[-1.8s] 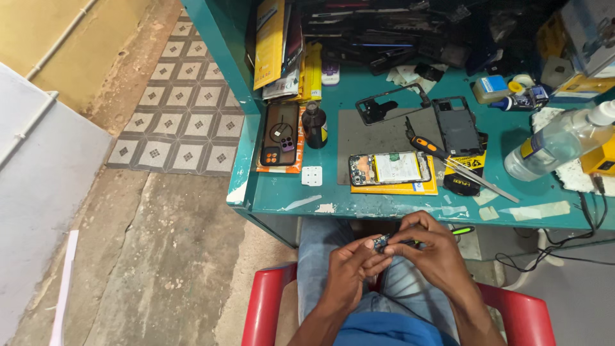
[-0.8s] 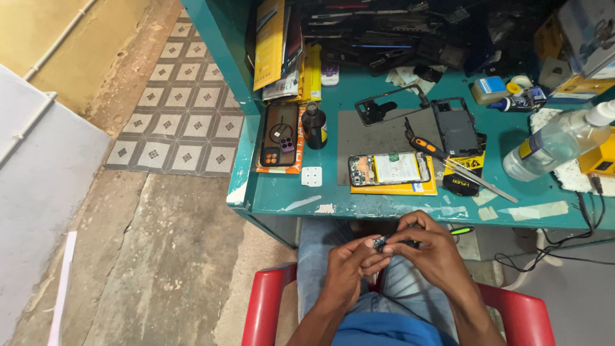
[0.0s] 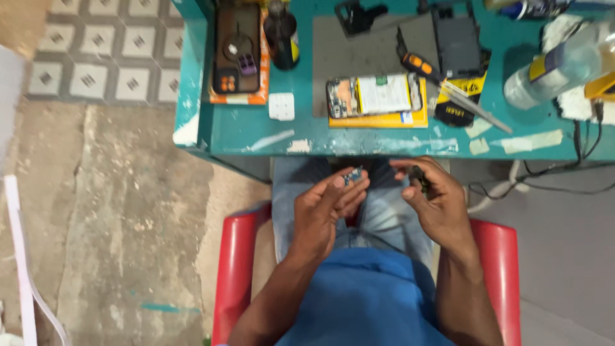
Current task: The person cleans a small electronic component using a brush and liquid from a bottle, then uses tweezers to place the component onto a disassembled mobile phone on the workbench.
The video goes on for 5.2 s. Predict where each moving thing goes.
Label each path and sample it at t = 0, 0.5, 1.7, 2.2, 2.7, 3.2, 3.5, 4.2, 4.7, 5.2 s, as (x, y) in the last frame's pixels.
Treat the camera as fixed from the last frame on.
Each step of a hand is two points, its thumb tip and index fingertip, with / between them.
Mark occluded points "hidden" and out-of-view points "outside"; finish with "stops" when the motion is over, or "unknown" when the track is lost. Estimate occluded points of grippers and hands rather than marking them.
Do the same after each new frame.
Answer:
small blue circuit board: (353, 176) (368, 182) (389, 195) (386, 177) (399, 183) (375, 179) (361, 175) (351, 160) (354, 173) (353, 182)
green and black toothbrush: (418, 181) (414, 198) (425, 212) (425, 193) (430, 195) (400, 204) (392, 199) (390, 172) (387, 195) (390, 197)
left hand: (337, 180)/(351, 171) (350, 187)/(368, 174) (373, 212)/(379, 190) (368, 196)/(367, 177) (388, 213)/(387, 185) (369, 204)/(374, 165) (360, 200)/(363, 161) (352, 181)/(348, 146) (352, 179)/(356, 155) (347, 183)/(356, 165)
right hand: (397, 189)/(395, 164) (380, 185)/(382, 179) (411, 189)/(404, 193) (409, 171)/(402, 174) (420, 170)/(414, 179) (398, 169)/(395, 179) (383, 167)/(381, 177) (386, 157)/(370, 146) (359, 182)/(353, 164) (360, 187)/(356, 172)

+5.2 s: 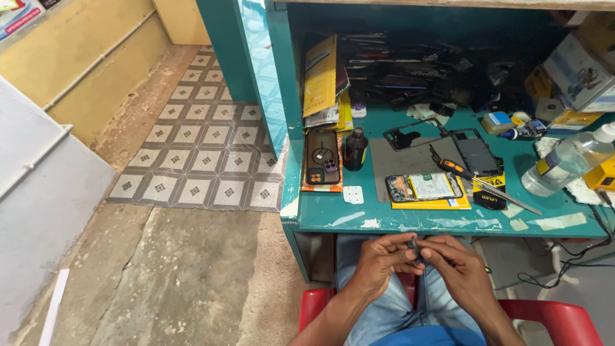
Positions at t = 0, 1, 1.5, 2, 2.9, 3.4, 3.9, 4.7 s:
small blue circuit board: (416, 250) (403, 233) (403, 231) (416, 241) (405, 236) (408, 235) (398, 242) (417, 256)
green and black toothbrush: (454, 261) (488, 232) (480, 214) (567, 87) (518, 87) (518, 84) (533, 78) (457, 259)
left hand: (411, 251)/(415, 236) (402, 238)/(402, 224) (397, 234)/(400, 223) (409, 242)/(412, 230) (399, 238)/(402, 225) (403, 235)/(405, 224) (393, 242)/(394, 230) (410, 255)/(415, 245)
right hand: (425, 252)/(418, 241) (416, 259)/(436, 233) (425, 213)/(451, 179) (518, 108)/(517, 90) (468, 107)/(496, 57) (466, 92)/(488, 54) (491, 86)/(478, 55) (431, 262)/(431, 251)

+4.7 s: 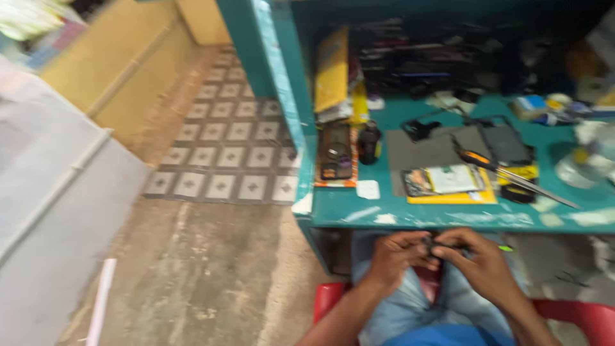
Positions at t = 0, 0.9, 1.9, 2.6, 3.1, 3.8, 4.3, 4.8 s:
small blue circuit board: (429, 247) (469, 229) (492, 214) (478, 222) (485, 227) (500, 196) (492, 188) (455, 210)
green and black toothbrush: (471, 250) (554, 197) (552, 172) (542, 154) stops
clear plastic spray bottle: (588, 161) (588, 161) (588, 161) (588, 161) (612, 152) outside (544, 215) outside
left hand: (421, 246)/(427, 236) (462, 229)/(464, 222) (489, 215)/(493, 203) (474, 223)/(471, 214) (480, 223)/(475, 217) (492, 195)/(490, 189) (488, 192)/(482, 181) (451, 208)/(448, 202)
right hand: (441, 254)/(442, 243) (514, 203)/(517, 200) (513, 188)/(513, 181) (547, 140)/(540, 125) (594, 159)/outside outside (544, 215)/(569, 167) (612, 145)/outside

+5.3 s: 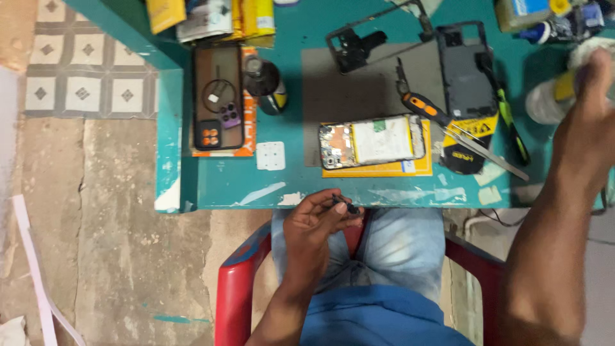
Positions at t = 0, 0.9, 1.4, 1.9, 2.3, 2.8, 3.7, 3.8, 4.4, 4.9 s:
small blue circuit board: (347, 205) (319, 207) (319, 203) (324, 207) (301, 206) (318, 194) (383, 208) (385, 205) (382, 201) (378, 202)
clear plastic spray bottle: (572, 88) (521, 98) (535, 81) (546, 68) stops
dark glue cleaner bottle: (264, 85) (264, 85) (264, 85) (264, 85) (264, 85) (407, 168) (464, 219) (457, 218) (445, 216) (438, 202)
left hand: (339, 206)/(339, 191) (314, 210)/(310, 196) (314, 207)/(311, 193) (318, 213)/(313, 197) (296, 214)/(288, 199) (306, 206)/(310, 183) (369, 220)/(371, 211) (371, 217)/(373, 207) (373, 209)/(373, 187) (370, 209)/(377, 186)
right hand: (567, 68)/(598, 55) (495, 91)/(537, 55) unknown

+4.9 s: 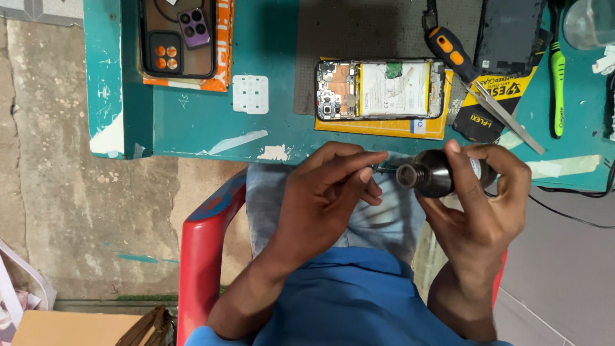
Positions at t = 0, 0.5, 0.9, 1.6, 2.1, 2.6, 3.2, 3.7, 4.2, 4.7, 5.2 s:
small blue circuit board: (381, 168) (378, 162) (373, 160) (372, 160) (371, 161) (373, 163) (373, 163) (372, 164) (372, 164) (371, 162) (360, 158)
dark glue cleaner bottle: (446, 173) (448, 167) (446, 167) (450, 168) (450, 171) (450, 173) (450, 175) (450, 173) (453, 170) (458, 162) outside
left hand: (370, 176)/(382, 148) (372, 172)/(375, 145) (374, 173)/(374, 146) (370, 173)/(372, 146) (370, 174)/(371, 147) (371, 174)/(373, 148) (371, 176)/(373, 148) (370, 176)/(373, 150) (370, 175)/(374, 149) (369, 172)/(372, 146) (363, 162)/(364, 138)
right hand: (417, 176)/(451, 147) (425, 166)/(442, 143) (419, 172)/(436, 147) (428, 173)/(431, 152) (431, 176)/(426, 152) (427, 177)/(425, 153) (429, 177)/(423, 157) (429, 172)/(422, 156) (431, 172)/(427, 156) (431, 175)/(464, 143) (602, 135)/outside

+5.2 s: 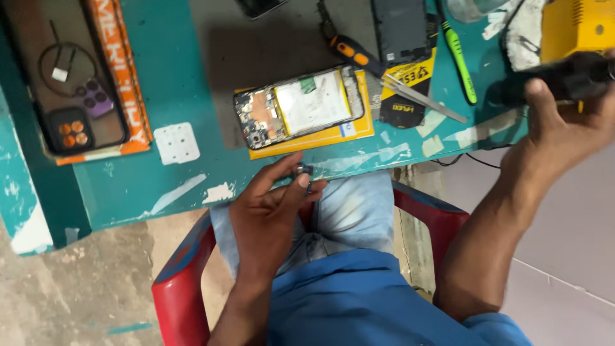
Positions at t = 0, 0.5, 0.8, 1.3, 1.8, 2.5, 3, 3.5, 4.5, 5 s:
small blue circuit board: (303, 176) (304, 177) (301, 180) (301, 180) (310, 188) (325, 193) (322, 195) (320, 193) (312, 180) (320, 191)
green and black toothbrush: (454, 43) (454, 43) (465, 44) (482, 70) (378, 159) (385, 121) (380, 111) (407, 130) (386, 119) (378, 119)
dark glue cleaner bottle: (557, 82) (515, 38) (476, 59) stops
left hand: (306, 179)/(301, 155) (302, 178)/(297, 155) (299, 179)/(293, 155) (298, 180)/(295, 155) (308, 185)/(304, 160) (324, 192)/(328, 171) (321, 191)/(326, 173) (316, 188)/(318, 167) (310, 182)/(309, 162) (319, 186)/(321, 166)
right hand: (521, 92)/(578, 60) (507, 55)/(543, 45) (457, 64)/(448, 40) (468, 81)/(464, 52) (363, 195)/(342, 162) (338, 190)/(341, 183) (336, 190)/(338, 192) (356, 186)/(361, 175) (333, 188)/(339, 180) (328, 193)/(333, 186)

